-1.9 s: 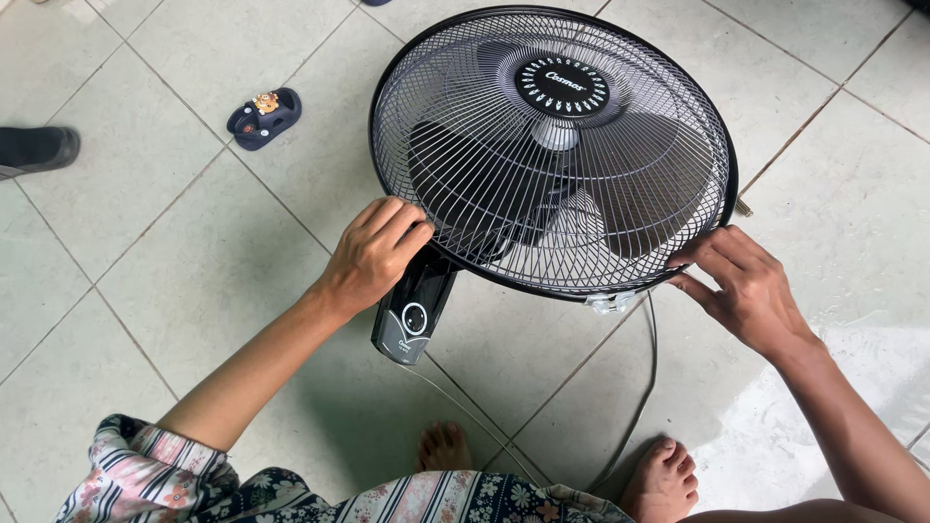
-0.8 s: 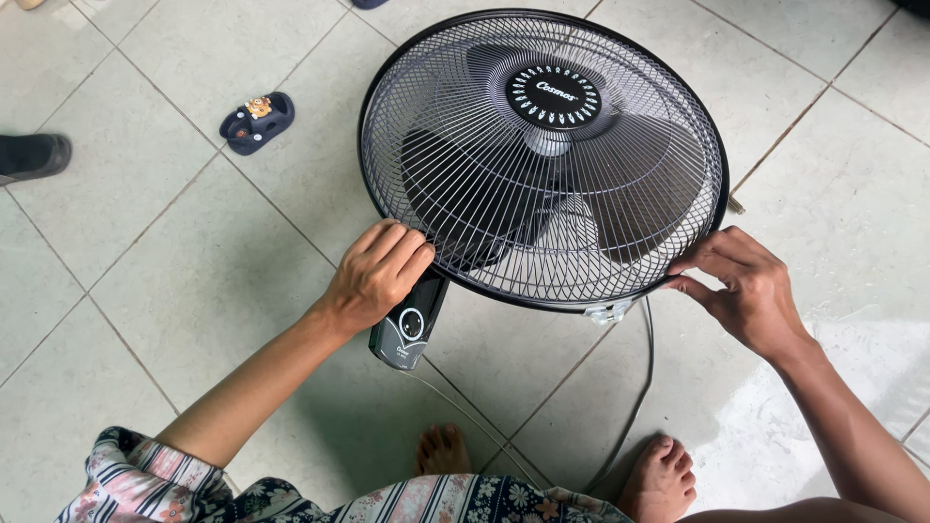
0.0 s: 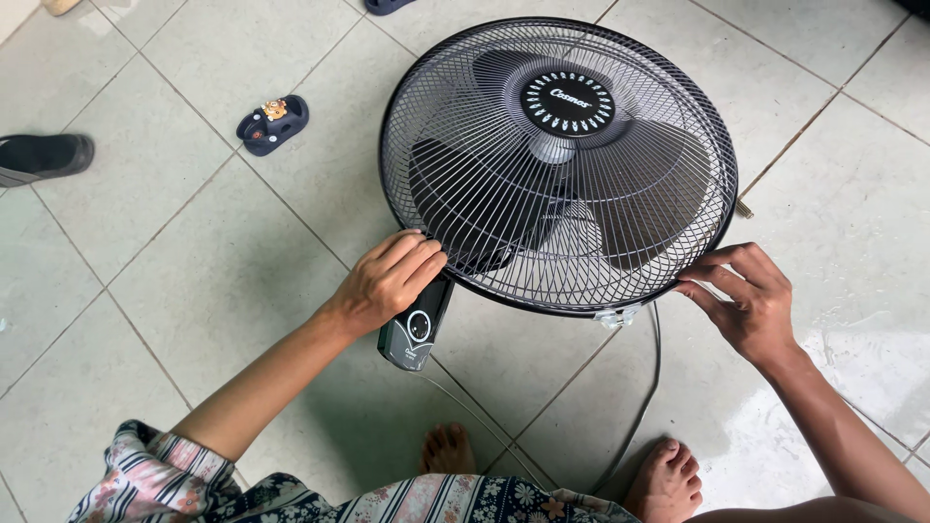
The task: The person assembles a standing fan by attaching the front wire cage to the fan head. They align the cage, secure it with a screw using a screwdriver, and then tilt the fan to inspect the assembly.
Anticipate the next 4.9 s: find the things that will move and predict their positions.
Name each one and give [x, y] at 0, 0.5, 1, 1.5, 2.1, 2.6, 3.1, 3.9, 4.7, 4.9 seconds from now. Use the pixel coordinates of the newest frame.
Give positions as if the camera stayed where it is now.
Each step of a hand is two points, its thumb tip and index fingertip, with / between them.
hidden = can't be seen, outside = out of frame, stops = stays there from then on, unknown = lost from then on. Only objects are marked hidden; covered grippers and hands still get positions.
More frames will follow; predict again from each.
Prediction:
black fan cage rim ring: [558, 166] [558, 172] [558, 171] [554, 173] [548, 176] [549, 175] [545, 176] [546, 181] [542, 158] [542, 159]
left hand: [428, 263]/[439, 251] [433, 269]/[440, 256] [433, 267]/[439, 259] [434, 271]/[444, 258] [432, 280]/[444, 269] [433, 281]/[443, 270] [430, 281]/[440, 272] [433, 292]/[440, 282] [443, 251]/[415, 266] [400, 167]/[368, 170]
right hand: [679, 284]/[687, 271] [682, 291]/[690, 280] [682, 289]/[691, 274] [679, 286]/[690, 268] [676, 286]/[706, 252] [677, 291]/[757, 206] [774, 158]/[726, 169] [700, 113]/[680, 130] [701, 137]/[676, 146] [699, 142]/[675, 148]

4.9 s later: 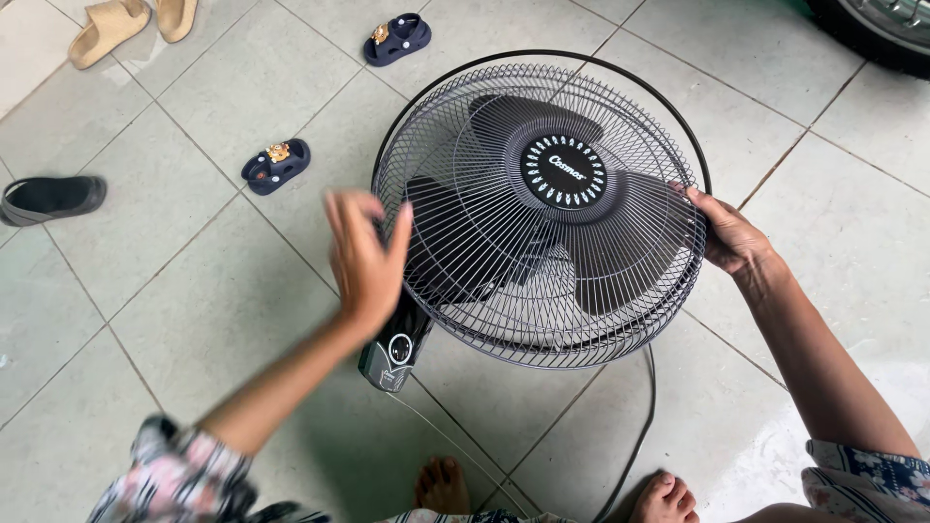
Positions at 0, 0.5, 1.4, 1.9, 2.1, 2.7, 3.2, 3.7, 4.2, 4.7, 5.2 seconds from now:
black electric fan with wire cage: [541, 215] [544, 222] [538, 246] [539, 251] [539, 258] [545, 267] [535, 231] [569, 218] [548, 167] [524, 174] [524, 181]
black fan cage rim ring: [542, 202] [550, 216] [541, 243] [542, 254] [545, 258] [547, 276] [536, 237] [572, 224] [546, 180] [514, 201] [515, 211]
left hand: [407, 212]/[377, 215] [414, 154]/[399, 189] [407, 153]/[402, 175] [403, 174]/[399, 171] [405, 182]/[400, 176] [409, 197]/[405, 201] [402, 160]/[393, 152] [462, 118]/[446, 117] [451, 62]/[434, 43] [415, 86]/[400, 72] [428, 89]/[401, 56]
right hand: [690, 188]/[668, 193] [694, 186]/[678, 202] [704, 213]/[670, 243] [706, 238]/[678, 261] [710, 254]/[682, 270] [709, 278]/[683, 291] [696, 238]/[695, 224] [726, 236]/[695, 248] [675, 245]/[656, 241] [648, 244]/[641, 234] [646, 258]/[639, 248]

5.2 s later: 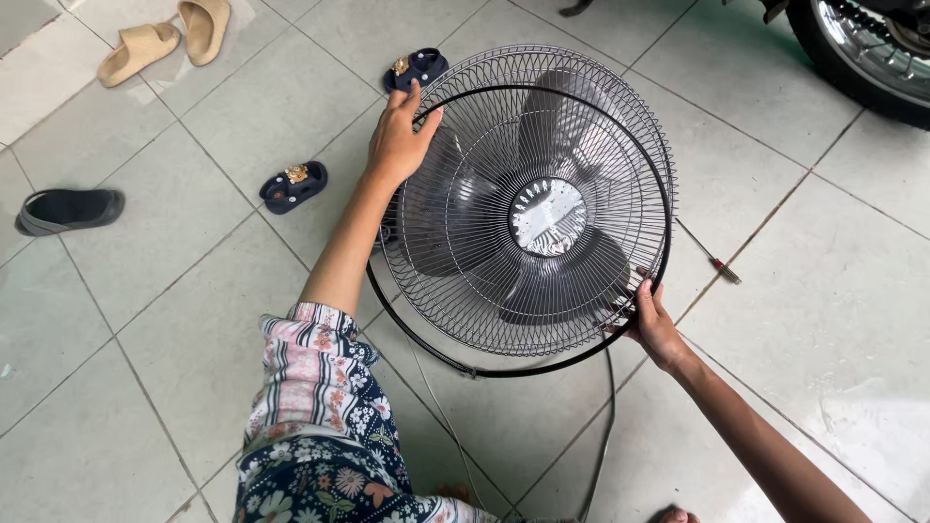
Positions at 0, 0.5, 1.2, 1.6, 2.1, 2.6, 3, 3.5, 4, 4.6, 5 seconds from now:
black electric fan with wire cage: [529, 200] [527, 192] [531, 189] [532, 189] [533, 185] [533, 189] [535, 185] [536, 183] [536, 183] [533, 185] [527, 184]
black fan cage rim ring: [519, 230] [511, 238] [524, 238] [527, 237] [536, 216] [535, 197] [538, 187] [537, 186] [539, 183] [534, 186] [529, 196]
left hand: [441, 109]/[417, 76] [443, 117]/[405, 66] [445, 124]/[421, 106] [445, 122]/[424, 108] [452, 103]/[433, 96] [467, 85]/[427, 95] [461, 54]/[430, 63] [458, 50]/[442, 60] [456, 47]/[447, 56] [440, 66]/[440, 48] [408, 121]/[419, 72]
right hand: [645, 281]/[637, 272] [632, 283]/[621, 279] [653, 268]/[636, 264] [658, 265]/[639, 261] [672, 256]/[654, 258] [678, 237]/[663, 243] [684, 227]/[685, 228] [681, 219]/[680, 220] [683, 215]/[682, 216] [682, 223]/[677, 219] [674, 231]/[668, 225]

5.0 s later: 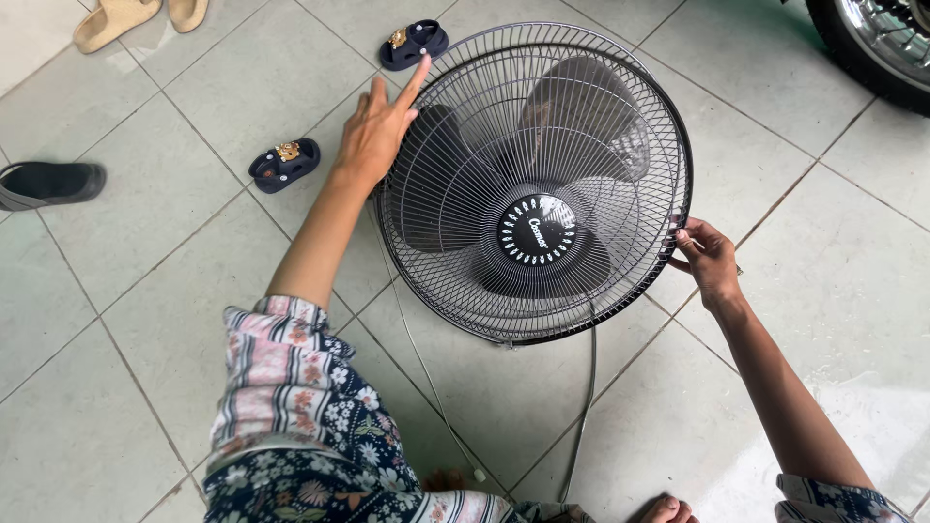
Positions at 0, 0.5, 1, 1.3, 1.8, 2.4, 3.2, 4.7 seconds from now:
left hand: [413, 112]/[427, 62] [423, 70]/[419, 68] [415, 88]/[413, 79] [421, 78]/[418, 57] [430, 74]/[423, 61] [420, 84]/[416, 68] [418, 82]/[412, 86] [377, 146]/[380, 141]
right hand: [678, 234]/[672, 227] [679, 234]/[671, 227] [682, 230]/[671, 225] [683, 229]/[674, 223] [689, 224]/[684, 208] [684, 227]/[683, 209] [684, 229]/[681, 212] [683, 235]/[678, 222]

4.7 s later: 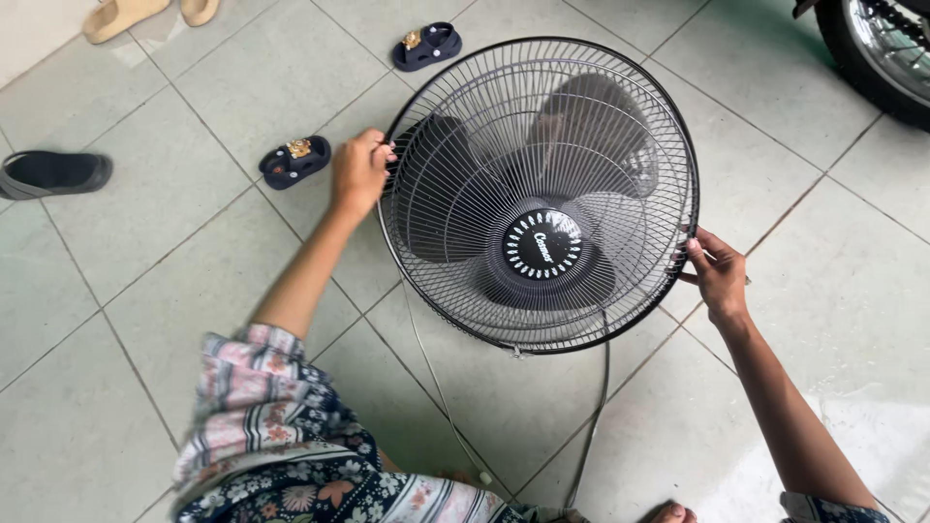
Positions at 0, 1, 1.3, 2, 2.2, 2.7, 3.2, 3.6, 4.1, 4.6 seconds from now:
left hand: [383, 146]/[386, 141] [394, 181]/[391, 165] [392, 190]/[385, 166] [388, 202]/[387, 199] [390, 202]/[389, 203] [391, 210]/[393, 204] [399, 240]/[392, 225] [397, 271]/[401, 263] [400, 279]/[402, 273] [415, 298]/[394, 270]
right hand: [689, 242]/[684, 229] [694, 239]/[687, 230] [693, 240]/[685, 237] [686, 246]/[678, 247] [686, 247]/[678, 250] [683, 255]/[677, 255] [678, 279]/[670, 278] [645, 307]/[630, 303] [629, 317]/[624, 317] [616, 330]/[634, 306]

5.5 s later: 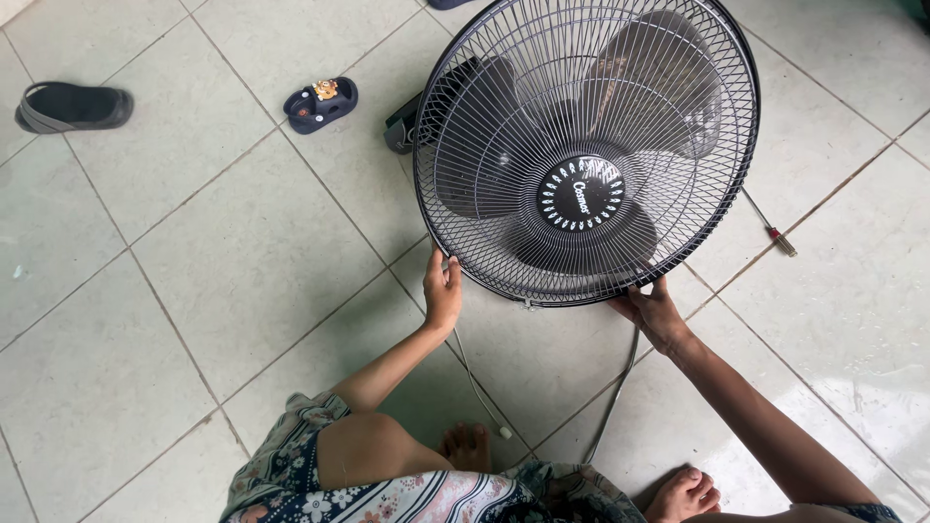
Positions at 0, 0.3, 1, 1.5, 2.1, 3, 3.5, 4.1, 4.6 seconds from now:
black electric fan with wire cage: [584, 144] [585, 144] [589, 140] [587, 135] [592, 128] [584, 127] stops
black fan cage rim ring: [586, 142] [598, 144] [591, 137] [588, 133] [594, 124] [585, 125] [591, 124] [585, 121] [585, 120]
left hand: [455, 259]/[449, 238] [451, 262]/[456, 252] [442, 246]/[453, 239] [446, 244]/[453, 235] [444, 233]/[450, 233] [438, 224]/[446, 232] stops
right hand: [632, 287]/[644, 259] [628, 294]/[629, 270] [639, 288]/[649, 265] [644, 279]/[652, 250] [648, 271]/[652, 249] [654, 265]/[658, 241] [656, 261]/[665, 229] [670, 263]/[669, 225] [666, 250]/[668, 246]

